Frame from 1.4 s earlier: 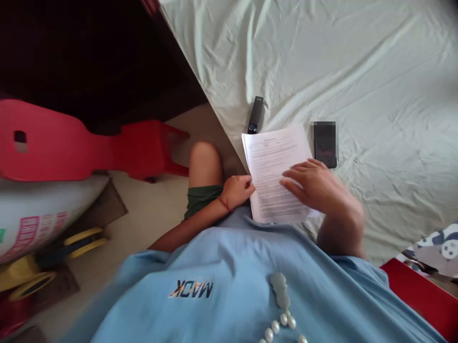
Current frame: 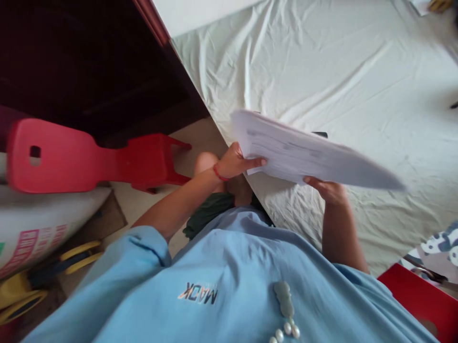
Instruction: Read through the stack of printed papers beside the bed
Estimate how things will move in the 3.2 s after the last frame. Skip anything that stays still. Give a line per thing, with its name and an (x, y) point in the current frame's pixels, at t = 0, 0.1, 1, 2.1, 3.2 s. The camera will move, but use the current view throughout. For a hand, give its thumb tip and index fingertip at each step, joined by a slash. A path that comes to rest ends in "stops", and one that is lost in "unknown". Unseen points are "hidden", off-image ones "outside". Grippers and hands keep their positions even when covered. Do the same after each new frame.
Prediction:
stack of printed papers: (304, 155) (308, 161) (279, 178) (276, 186) (272, 188)
left hand: (269, 163)/(265, 150) (270, 168)/(266, 157) (267, 165)/(268, 173) (261, 161)/(268, 166) (255, 154)/(255, 162)
right hand: (302, 178)/(304, 169) (299, 177)/(300, 167) (315, 155)/(325, 138) (270, 138)/(264, 142) (260, 142)/(262, 151)

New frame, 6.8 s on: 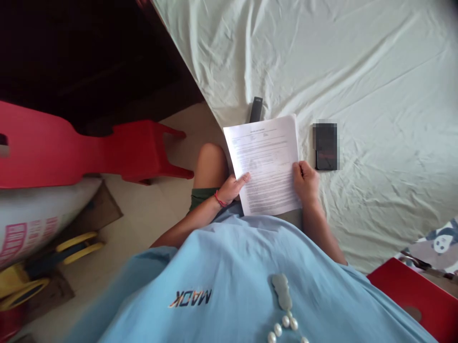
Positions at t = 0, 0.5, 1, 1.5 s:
left hand: (250, 174)/(255, 173) (246, 176)/(242, 189) (234, 200)/(228, 204) unknown

